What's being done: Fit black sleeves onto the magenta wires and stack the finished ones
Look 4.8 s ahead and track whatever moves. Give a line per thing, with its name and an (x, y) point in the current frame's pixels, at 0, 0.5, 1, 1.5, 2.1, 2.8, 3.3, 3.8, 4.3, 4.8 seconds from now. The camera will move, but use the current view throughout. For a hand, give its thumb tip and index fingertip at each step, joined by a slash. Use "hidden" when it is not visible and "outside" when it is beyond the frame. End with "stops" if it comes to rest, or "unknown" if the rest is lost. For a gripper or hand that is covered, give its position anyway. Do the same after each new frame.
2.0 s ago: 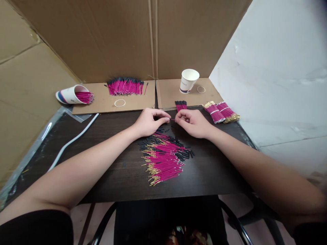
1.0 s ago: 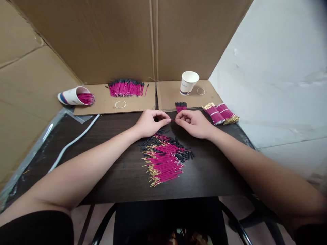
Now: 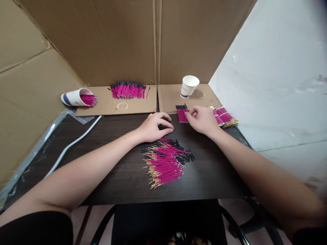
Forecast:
magenta wire with gold terminal: hidden hidden hidden hidden hidden hidden hidden (170, 138) (173, 129) (170, 133)
left hand: (172, 130)/(174, 130) (173, 132)/(177, 129) (171, 129)/(173, 130) (169, 128)/(171, 126) (169, 127)/(169, 128) (167, 123)/(167, 124) (167, 122)/(167, 123) (167, 121)/(168, 120) (168, 121)/(171, 119) (168, 122)/(171, 121)
right hand: (186, 113)/(191, 118) (186, 114)/(190, 118) (186, 114)/(190, 118) (174, 149)/(177, 150) (172, 148)/(173, 150) (171, 147)/(174, 149) (172, 148)/(174, 148) (175, 137)/(176, 140) (175, 129)/(176, 132) (172, 131)/(174, 136)

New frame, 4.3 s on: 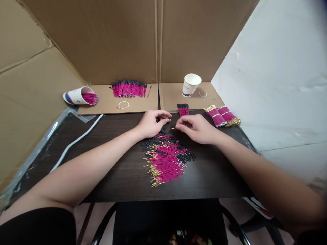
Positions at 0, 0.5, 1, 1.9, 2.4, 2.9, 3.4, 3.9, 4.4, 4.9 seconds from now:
magenta wire with gold terminal: (175, 128) (172, 131) (176, 121) (176, 121) (176, 120) (176, 121) (176, 121) (175, 122) (175, 122) (175, 118)
right hand: (176, 127)/(177, 131) (173, 130)/(175, 134) (178, 120)/(178, 123) (179, 120)/(179, 123) (179, 120)/(179, 122) (179, 121)/(179, 123) (178, 121)/(178, 123) (177, 122)/(177, 124) (177, 123)/(178, 124) (179, 120)/(179, 122)

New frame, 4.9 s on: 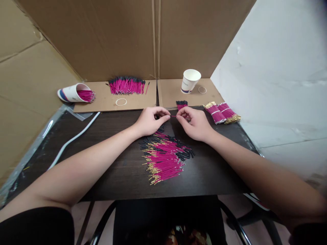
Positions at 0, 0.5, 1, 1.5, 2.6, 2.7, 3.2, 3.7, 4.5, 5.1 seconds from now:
magenta wire with gold terminal: (174, 116) (174, 116) (174, 116) (174, 117) (187, 111) (187, 111) (187, 108) hidden hidden hidden
black sleeve: (169, 116) (169, 116) (169, 116) (169, 117) (186, 103) (186, 102) (186, 103) (186, 103) hidden hidden
left hand: (170, 118)/(170, 116) (170, 117)/(170, 118) (169, 117)/(170, 117) (169, 116)/(169, 117) (169, 123)/(161, 125) (167, 124)/(161, 126) (163, 125)/(160, 127) (165, 124)/(162, 126) (165, 125)/(162, 127) (167, 124)/(167, 126)
right hand: (178, 117)/(178, 119) (177, 117)/(178, 119) (177, 117)/(178, 119) (178, 118)/(179, 120) (188, 109)/(191, 113) (187, 109)/(191, 113) (185, 111)/(189, 115) (184, 111)/(189, 116) (173, 149)/(173, 150) (173, 148)/(175, 148)

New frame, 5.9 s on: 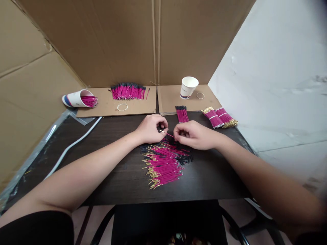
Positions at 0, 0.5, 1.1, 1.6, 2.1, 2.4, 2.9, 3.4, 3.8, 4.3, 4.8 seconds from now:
magenta wire with gold terminal: (169, 135) (168, 134) (168, 138) (168, 129) (174, 123) (176, 124) stops
right hand: (178, 140)/(179, 141) (176, 139)/(177, 141) (175, 143)/(177, 143) (174, 131)/(177, 129) (177, 123)/(178, 124) (182, 122)/(182, 126) stops

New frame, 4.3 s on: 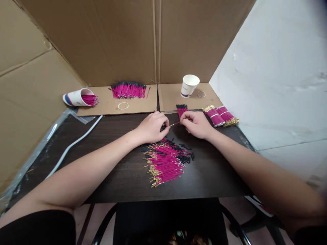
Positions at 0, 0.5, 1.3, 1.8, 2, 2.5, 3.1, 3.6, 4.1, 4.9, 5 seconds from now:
magenta wire with gold terminal: (177, 123) (177, 123) (173, 138) (173, 129) (171, 137) (178, 117) (177, 118) (176, 118) stops
left hand: (168, 127)/(166, 128) (169, 123)/(164, 129) (168, 116)/(166, 118) (166, 117)/(169, 116) (166, 117)/(168, 117) (167, 117)/(168, 115) stops
right hand: (182, 121)/(182, 125) (182, 121)/(183, 125) (174, 134)/(178, 138) (177, 127)/(179, 133) (174, 134)/(177, 139) (185, 118)/(184, 121) (184, 118)/(183, 121) (180, 119)/(181, 122) stops

